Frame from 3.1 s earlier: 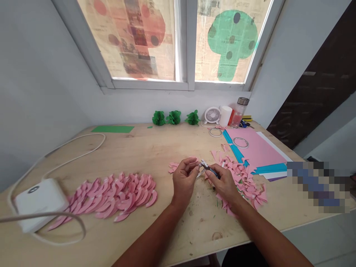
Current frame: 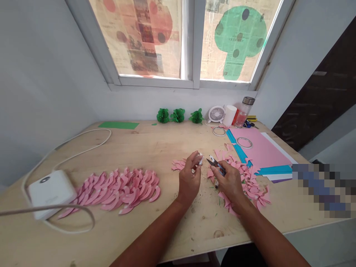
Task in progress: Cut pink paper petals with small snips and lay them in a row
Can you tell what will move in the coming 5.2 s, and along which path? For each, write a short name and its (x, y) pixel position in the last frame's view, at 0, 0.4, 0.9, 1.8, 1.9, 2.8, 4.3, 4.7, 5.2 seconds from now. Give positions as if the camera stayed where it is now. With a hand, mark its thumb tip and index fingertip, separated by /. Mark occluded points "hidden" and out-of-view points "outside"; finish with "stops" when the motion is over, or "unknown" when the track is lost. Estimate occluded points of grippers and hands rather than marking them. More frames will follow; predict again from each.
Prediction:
small metal snips with blue handles: (216, 165) (217, 165) (220, 162) (219, 163) (219, 163) (231, 157) stops
thin roll of tape: (199, 162) (202, 163) (202, 160) (207, 167) (206, 166) (213, 159) (216, 162) (218, 161) (219, 161)
left hand: (202, 167)/(199, 152) (206, 170)/(198, 150) (203, 168)/(200, 150) (212, 176)/(209, 158) (213, 177)/(210, 158) (195, 170)/(201, 163) (192, 162)/(191, 159) stops
right hand: (212, 168)/(214, 170) (213, 167)/(215, 170) (216, 164)/(218, 169) (212, 168)/(212, 168) (212, 167)/(213, 167) (222, 161)/(223, 161) (225, 160)/(227, 168) (228, 159)/(229, 157) (229, 161)/(229, 161)

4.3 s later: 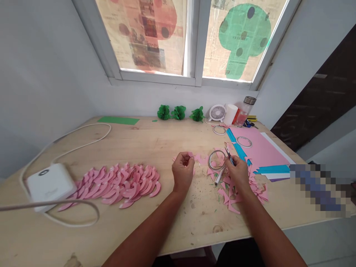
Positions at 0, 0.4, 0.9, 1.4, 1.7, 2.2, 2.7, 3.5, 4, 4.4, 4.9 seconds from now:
small metal snips with blue handles: (230, 156) (232, 156) (231, 156) (229, 157) (220, 163) (220, 164) (212, 169) (220, 159) (217, 160) stops
curved pink paper petal piece: (201, 161) (201, 161) (201, 161) (201, 161) (201, 161) (201, 161) (204, 163) (209, 166) (206, 166) stops
left hand: (193, 159)/(193, 156) (194, 158)/(192, 156) (195, 158)/(193, 156) (196, 159)/(194, 157) (200, 161)/(197, 159) (201, 161)/(198, 157) (201, 160)/(196, 155) (207, 163)/(205, 163) (205, 162)/(203, 163) stops
right hand: (225, 158)/(227, 165) (229, 157)/(229, 155) (229, 160)/(229, 159) (225, 158)/(224, 157) (215, 165)/(212, 160) (217, 166)/(215, 158) (207, 173)/(206, 164) (214, 164)/(211, 162) (213, 166)/(210, 166) stops

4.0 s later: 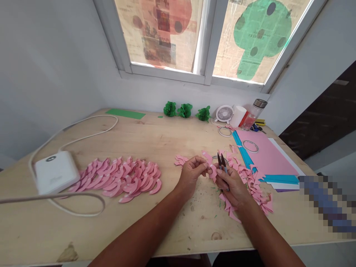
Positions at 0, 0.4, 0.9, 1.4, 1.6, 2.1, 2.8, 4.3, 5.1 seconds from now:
small metal snips with blue handles: (222, 164) (221, 164) (221, 166) (223, 169) (220, 171) (216, 172) (212, 173) (231, 161) (223, 168)
curved pink paper petal piece: (212, 171) (211, 169) (211, 169) (210, 158) (210, 162) (210, 164) (206, 166) (219, 167) (215, 172)
left hand: (210, 165)/(207, 166) (207, 163)/(205, 164) (208, 163)/(205, 165) (199, 160)/(198, 161) (206, 164)/(208, 164) (208, 163)/(211, 165) (206, 163)/(205, 167) (212, 172)/(213, 170) (210, 171)/(214, 172)
right hand: (217, 170)/(214, 169) (215, 171)/(213, 168) (215, 170)/(213, 170) (222, 172)/(217, 166) (221, 173)/(216, 167) (220, 174)/(214, 168) (218, 175)/(211, 170) (223, 164)/(222, 164) (215, 171)/(213, 168)

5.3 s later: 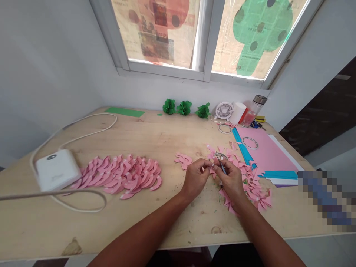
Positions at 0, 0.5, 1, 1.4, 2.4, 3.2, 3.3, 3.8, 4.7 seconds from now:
left hand: (209, 168)/(214, 168) (208, 168)/(214, 168) (208, 168)/(213, 168) (208, 169)/(213, 170) (211, 168)/(209, 159) (212, 169)/(214, 169) stops

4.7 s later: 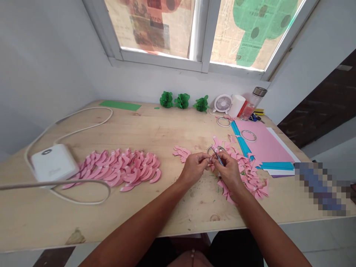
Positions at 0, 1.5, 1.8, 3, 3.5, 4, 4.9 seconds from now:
curved pink paper petal piece: (211, 161) (210, 161) (210, 159) (206, 157) stops
left hand: (210, 161)/(215, 160) (210, 162)/(213, 161) (207, 161)/(210, 159) (206, 151)/(205, 151) (205, 152)/(204, 154) (207, 153)/(207, 152) (210, 156)/(207, 154)

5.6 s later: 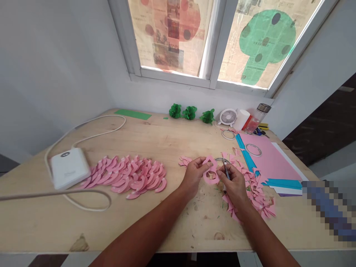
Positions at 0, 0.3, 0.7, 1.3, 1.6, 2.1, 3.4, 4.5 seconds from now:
small metal snips with blue handles: (226, 171) (222, 172) (221, 172) (217, 171) (215, 172) (215, 174) (224, 172) (228, 169)
curved pink paper petal piece: (210, 171) (209, 172) (209, 169) (205, 170) (207, 165) (206, 166) (215, 175) (218, 175)
left hand: (213, 163)/(213, 161) (214, 164)/(212, 165) (214, 165)/(211, 165) (211, 162)/(208, 163) (213, 165)/(212, 163) (212, 167)/(211, 169) (219, 171)/(217, 173) (220, 173)/(218, 173)
right hand: (218, 171)/(219, 173) (215, 174)/(217, 175) (217, 174)/(216, 174) (221, 177)/(219, 172) (220, 178)/(219, 176) (220, 178)/(219, 177) (217, 172)/(219, 175) (221, 171)/(221, 173)

